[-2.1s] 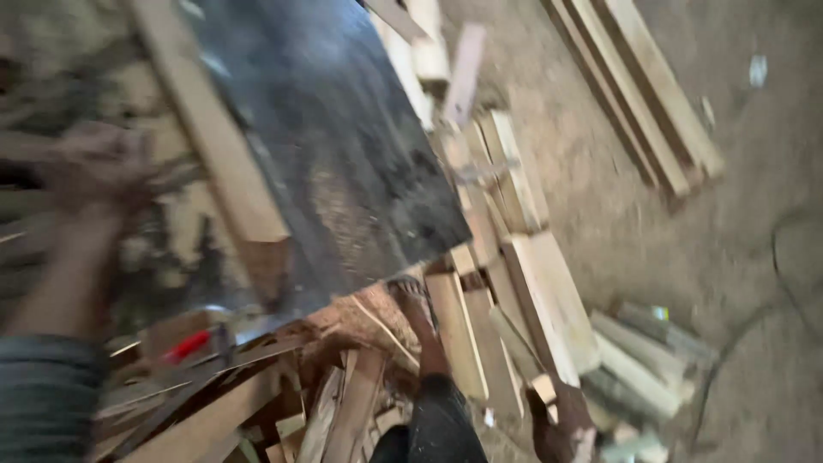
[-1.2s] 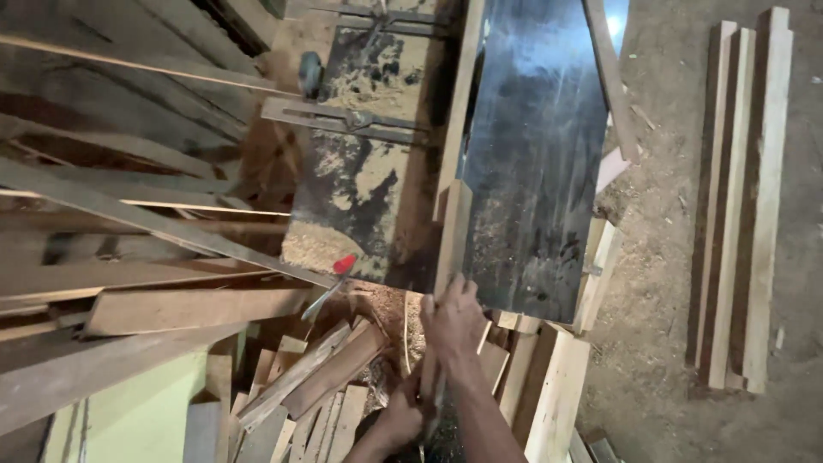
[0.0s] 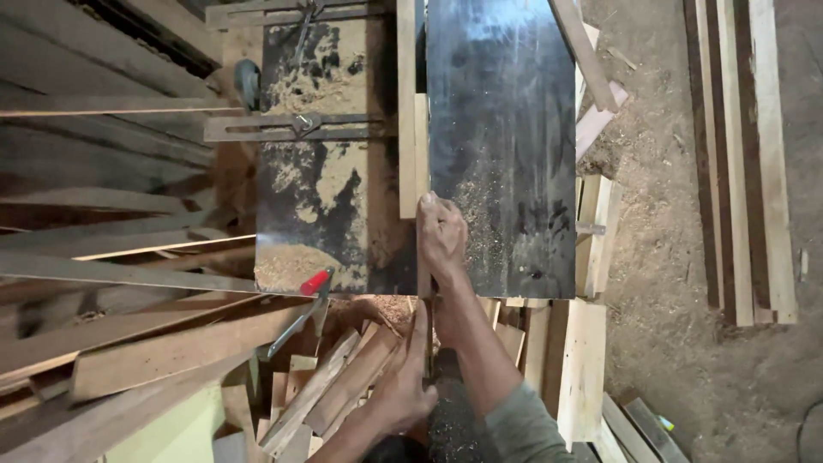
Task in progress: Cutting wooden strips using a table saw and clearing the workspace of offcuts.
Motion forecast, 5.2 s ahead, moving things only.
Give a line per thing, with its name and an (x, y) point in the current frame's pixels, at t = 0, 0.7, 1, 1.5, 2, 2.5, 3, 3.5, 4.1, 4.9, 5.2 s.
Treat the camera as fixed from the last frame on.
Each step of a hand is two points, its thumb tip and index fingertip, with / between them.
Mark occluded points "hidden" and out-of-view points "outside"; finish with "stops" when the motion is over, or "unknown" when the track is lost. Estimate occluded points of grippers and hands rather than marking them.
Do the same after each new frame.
short pale wooden board with a knot: (423, 219) (420, 192) (419, 179) (423, 170) (417, 149) (419, 143) (422, 128) (415, 115) (410, 95) (410, 72) (408, 56)
long reddish notched push stick: (583, 49) (583, 49) (583, 49) (583, 49) (583, 49) (583, 49) outside (525, 194) (495, 230) (518, 199) (531, 225)
left hand: (432, 386)/(418, 299) (422, 350)/(428, 286) (415, 334)/(425, 280) (418, 314)/(419, 277) (418, 288)/(416, 255) (423, 271)/(427, 213) (421, 264)/(427, 195) (427, 243)/(422, 175) (423, 220)/(422, 178) (424, 198)/(420, 144) (433, 191)/(421, 138)
right hand: (429, 197)/(421, 201) (429, 166)/(418, 197) (423, 158)/(418, 171) (429, 206)/(419, 217) (422, 179)/(414, 197) (518, 107)/(518, 101) (568, 74)/(590, 54) (548, 274)/(545, 242) (535, 299)/(531, 260) (565, 259)/(549, 222) (574, 300)/(567, 255)

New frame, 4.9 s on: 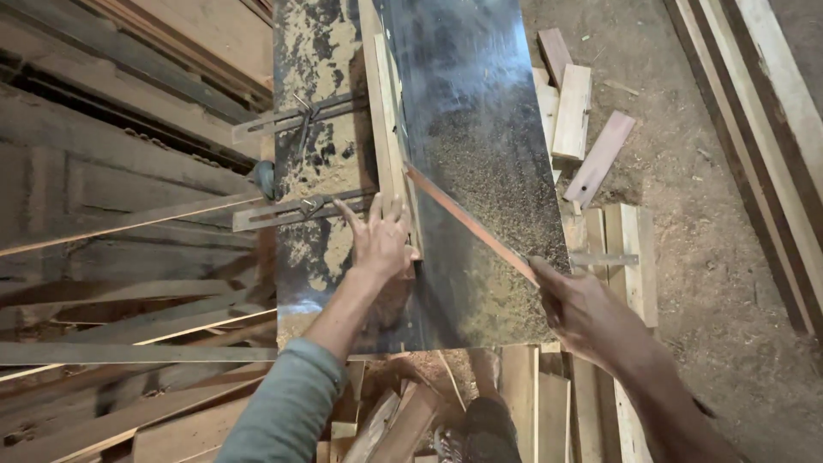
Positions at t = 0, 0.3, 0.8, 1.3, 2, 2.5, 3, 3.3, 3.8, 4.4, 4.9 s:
short pale wooden board with a knot: (396, 148) (394, 136) (400, 128) (397, 116) (395, 95) (391, 72) (388, 57) (380, 7) outside outside outside
long reddish notched push stick: (495, 247) (511, 272) (491, 331) (470, 314) (455, 256) (462, 216) (473, 147) (487, 97) (491, 62) (493, 86) (494, 101)
left hand: (417, 256)/(407, 209) (424, 248)/(408, 203) (391, 219)/(408, 190) (396, 202)/(407, 179) (390, 171)/(401, 153) (381, 149)/(398, 123) (364, 110)/(386, 88) (344, 127)/(347, 91) (365, 210)/(360, 182) (364, 224)/(366, 183) (362, 213)/(368, 178)
right hand: (548, 300)/(528, 265) (564, 341)/(552, 295) (554, 409)/(546, 350) (538, 396)/(522, 338) (522, 341)/(508, 291) (506, 293)/(500, 262) (502, 217)/(490, 206) (501, 162)/(495, 155) (527, 111)/(527, 105) (385, 5)/(410, 4) outside

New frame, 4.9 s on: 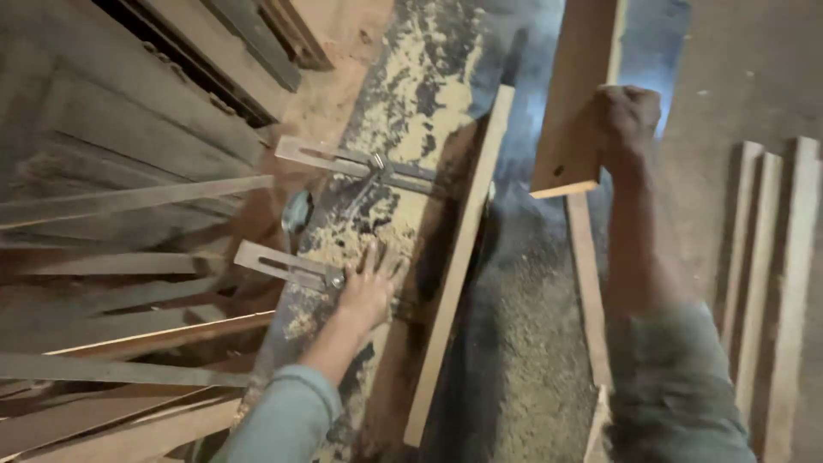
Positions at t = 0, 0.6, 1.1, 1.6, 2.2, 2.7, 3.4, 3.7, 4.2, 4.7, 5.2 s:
short pale wooden board with a knot: (579, 93) outside outside outside outside (434, 412) (441, 408) (451, 389) (460, 332) (464, 306) (468, 302)
long reddish notched push stick: (588, 283) (588, 283) (588, 283) (588, 283) (588, 283) (588, 283) (588, 283) (578, 259) (580, 268) outside outside
left hand: (384, 306)/(406, 268) (385, 448)/(379, 459) outside outside outside outside outside outside (418, 462)/(433, 408) (420, 433)/(438, 378) (425, 424)/(446, 357)
right hand: (600, 108)/(609, 113) outside outside outside (424, 456)/(436, 415) (434, 410)/(443, 379) (493, 441)/(487, 429) (582, 342)/(604, 336) (594, 343)/(607, 338) outside outside

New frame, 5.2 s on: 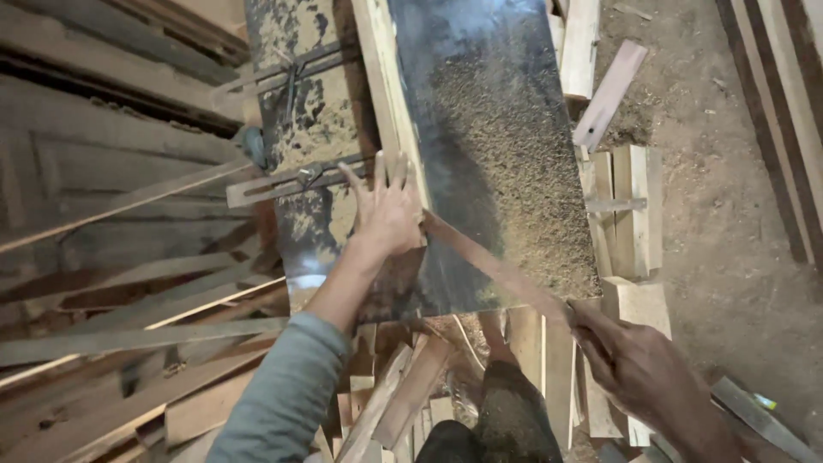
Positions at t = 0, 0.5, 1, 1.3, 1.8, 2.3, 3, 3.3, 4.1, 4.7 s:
short pale wooden board with a knot: (401, 103) (399, 90) (393, 64) (386, 40) outside outside outside outside (643, 39) (567, 9)
long reddish notched push stick: (553, 306) (559, 296) (579, 245) (574, 209) (571, 133) (545, 7) outside outside outside (518, 15)
left hand: (425, 225)/(412, 162) (406, 197)/(410, 140) (388, 158)/(403, 105) (403, 140)/(400, 80) (387, 87)/(389, 44) (347, 148)/(346, 122) (357, 171)/(362, 137) (358, 166)/(365, 137) (367, 195)/(359, 147) (362, 188)/(354, 148)
right hand: (578, 340)/(568, 305) (551, 302)/(560, 296) (539, 231)/(552, 246) (541, 200)/(540, 214) (513, 111)/(527, 147) outside/(497, 21) outside outside (666, 47)/(682, 26) (553, 85)/(568, 67)

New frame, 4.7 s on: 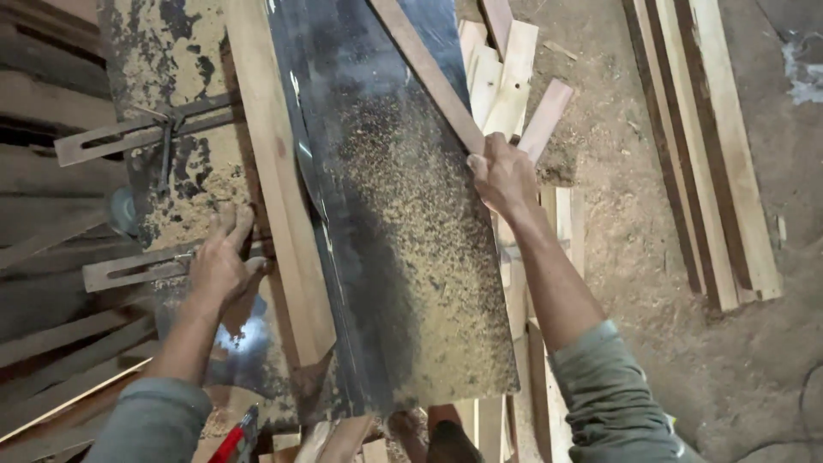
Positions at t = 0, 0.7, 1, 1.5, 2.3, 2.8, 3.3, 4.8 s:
long reddish notched push stick: (435, 80) (470, 344) (439, 325) (480, 311) stops
wide yellowish wooden board: hidden (486, 408) (486, 408) (459, 381) outside outside (340, 462) (314, 368)
left hand: (261, 263)/(250, 216) outside outside/(430, 461) (403, 425)/(401, 424) outside outside outside outside
right hand: (470, 166)/(486, 146) (460, 456)/(474, 433) (479, 424)/(479, 420) (453, 392)/(472, 393) outside outside (337, 432)/(354, 416) (313, 336)/(331, 307)

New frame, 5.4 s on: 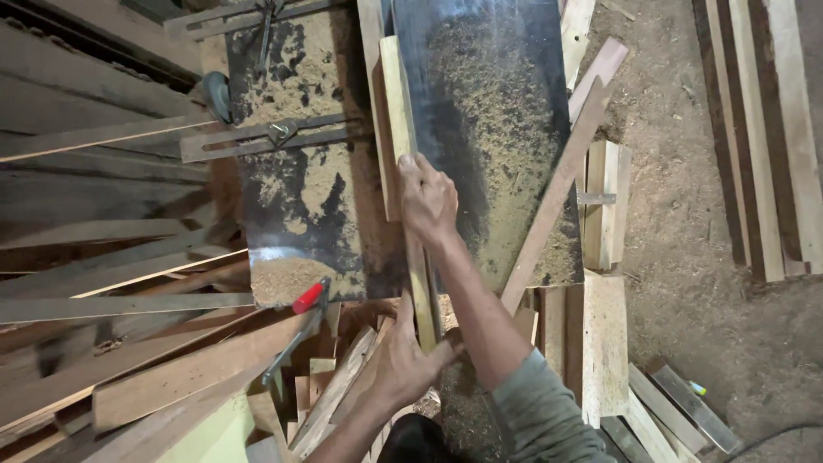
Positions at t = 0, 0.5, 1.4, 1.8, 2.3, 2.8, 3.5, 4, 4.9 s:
wide yellowish wooden board: (409, 195) (409, 195) (406, 171) (403, 152) (402, 147) (401, 144) (402, 137) (401, 134) (397, 111)
left hand: (458, 340)/(408, 285) (441, 359)/(420, 266) (424, 327)/(418, 251) (439, 317)/(413, 244) (444, 302)/(409, 233) (431, 284)/(415, 236) (424, 265)/(412, 219) (424, 249)/(409, 207) (425, 222)/(381, 159)
right hand: (406, 158)/(417, 154) (406, 146)/(415, 143) (400, 118)/(402, 128) (383, 108)/(419, 75) (372, 97)/(414, 56) (378, 126)/(411, 81) (380, 99)/(408, 59) (381, 94)/(415, 57) (386, 92)/(414, 55)

